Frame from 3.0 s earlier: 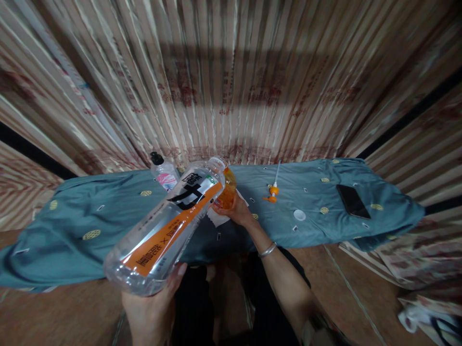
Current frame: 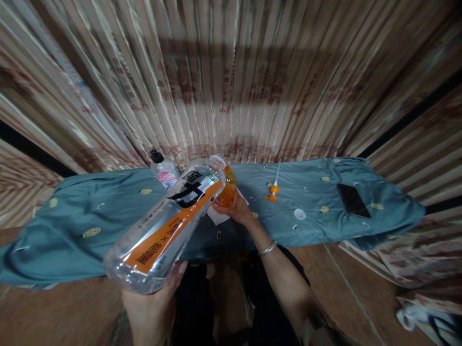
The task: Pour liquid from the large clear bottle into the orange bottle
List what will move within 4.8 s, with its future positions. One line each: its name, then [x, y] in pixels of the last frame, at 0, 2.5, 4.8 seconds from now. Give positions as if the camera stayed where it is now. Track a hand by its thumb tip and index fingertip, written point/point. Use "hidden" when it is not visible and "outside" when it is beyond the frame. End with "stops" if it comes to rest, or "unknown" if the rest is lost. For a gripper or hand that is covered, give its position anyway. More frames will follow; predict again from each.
left hand: [188, 256]/[158, 253] [187, 250]/[161, 240] [150, 256]/[151, 249]

